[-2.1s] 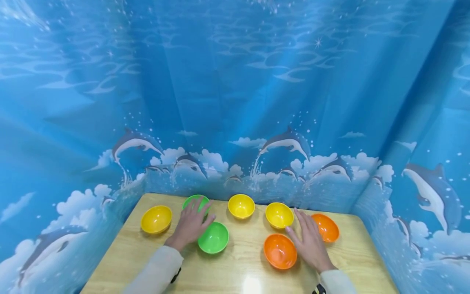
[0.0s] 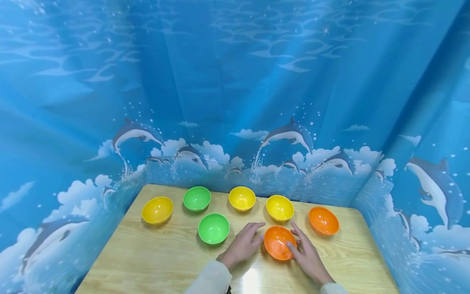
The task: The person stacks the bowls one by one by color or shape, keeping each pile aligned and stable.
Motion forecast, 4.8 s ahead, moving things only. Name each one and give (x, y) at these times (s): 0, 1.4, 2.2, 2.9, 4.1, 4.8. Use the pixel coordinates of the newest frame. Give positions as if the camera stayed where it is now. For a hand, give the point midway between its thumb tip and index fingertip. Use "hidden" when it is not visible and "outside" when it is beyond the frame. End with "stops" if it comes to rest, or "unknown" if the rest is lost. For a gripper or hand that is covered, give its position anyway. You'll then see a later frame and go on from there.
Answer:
orange bowl: (280, 243) (277, 247) (259, 259) (243, 268) (207, 277) (203, 279)
left hand: (263, 229) (265, 236) (247, 248) (230, 256) (196, 262) (192, 264)
right hand: (288, 231) (288, 243) (269, 254) (253, 263) (219, 271) (215, 273)

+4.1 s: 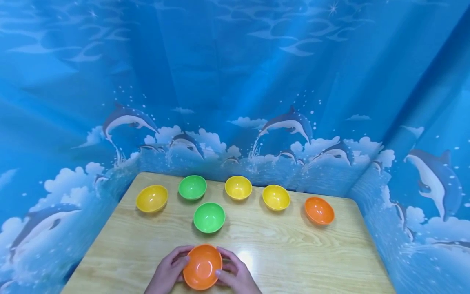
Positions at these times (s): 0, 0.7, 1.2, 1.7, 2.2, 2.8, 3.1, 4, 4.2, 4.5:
right hand: (215, 261) (211, 263) (212, 263) (211, 262) (212, 262) (213, 261) (213, 261) (249, 238) (265, 230) (284, 222)

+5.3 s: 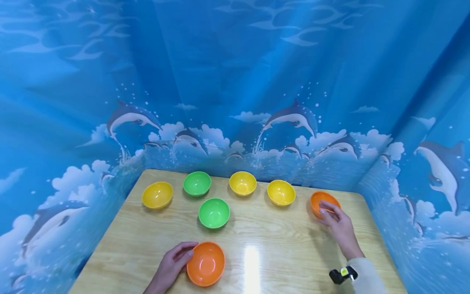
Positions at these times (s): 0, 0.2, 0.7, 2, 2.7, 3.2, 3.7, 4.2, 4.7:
orange bowl: (325, 205) (325, 205) (325, 206) (322, 208) (311, 215) (298, 219) (280, 226) (266, 233) (255, 240)
right hand: (321, 205) (330, 204) (338, 205) (334, 212) (324, 216) (311, 219) (292, 223) (278, 228) (266, 232)

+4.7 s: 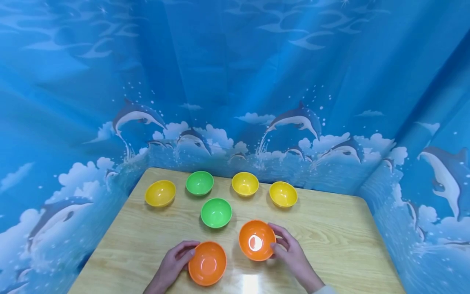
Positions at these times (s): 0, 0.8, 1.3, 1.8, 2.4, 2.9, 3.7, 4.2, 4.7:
orange bowl: (257, 240) (237, 248) (224, 254) (215, 255) (208, 261) stops
left hand: (196, 246) (196, 246) (197, 246) (196, 246) (196, 247) (196, 246) (196, 235) (185, 211) (188, 196)
right hand: (268, 233) (248, 241) (236, 246) (226, 247) (220, 250) (219, 252) (228, 250) (241, 238) (246, 222)

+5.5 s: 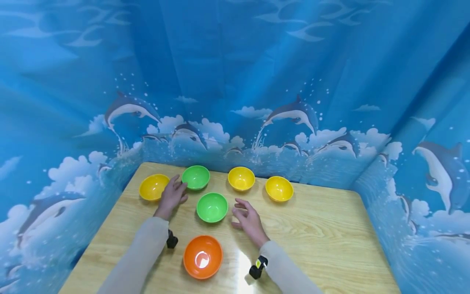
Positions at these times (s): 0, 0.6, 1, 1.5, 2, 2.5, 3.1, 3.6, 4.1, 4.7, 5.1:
green bowl: (212, 207) (212, 207) (212, 206) (219, 207) (233, 217) (246, 232) (252, 251) (253, 263) (253, 268) stops
green bowl: (195, 177) (196, 177) (197, 179) (199, 181) (207, 186) (223, 196) (243, 213) (251, 227) (253, 243) (255, 257) (255, 262)
left hand: (180, 178) (184, 178) (184, 179) (185, 180) (195, 183) (212, 188) (234, 201) (244, 212) (248, 226) (251, 240) (251, 244)
right hand: (234, 204) (221, 200) (219, 202) (229, 203) (243, 209) (255, 223) (262, 239) (264, 251) (264, 253) (266, 256) (267, 258)

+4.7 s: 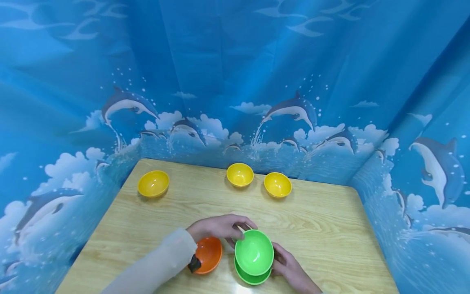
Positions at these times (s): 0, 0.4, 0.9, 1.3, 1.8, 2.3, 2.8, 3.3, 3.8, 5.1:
green bowl: (254, 252) (255, 257) (254, 261) stops
left hand: (251, 235) (251, 240) (250, 241) (250, 241) (249, 239) (237, 227) (211, 207) (181, 191) (157, 184) (138, 184)
right hand: (265, 251) (266, 253) (266, 252) (267, 252) (269, 249) (277, 238) (284, 221) (291, 206) (294, 200) (289, 185)

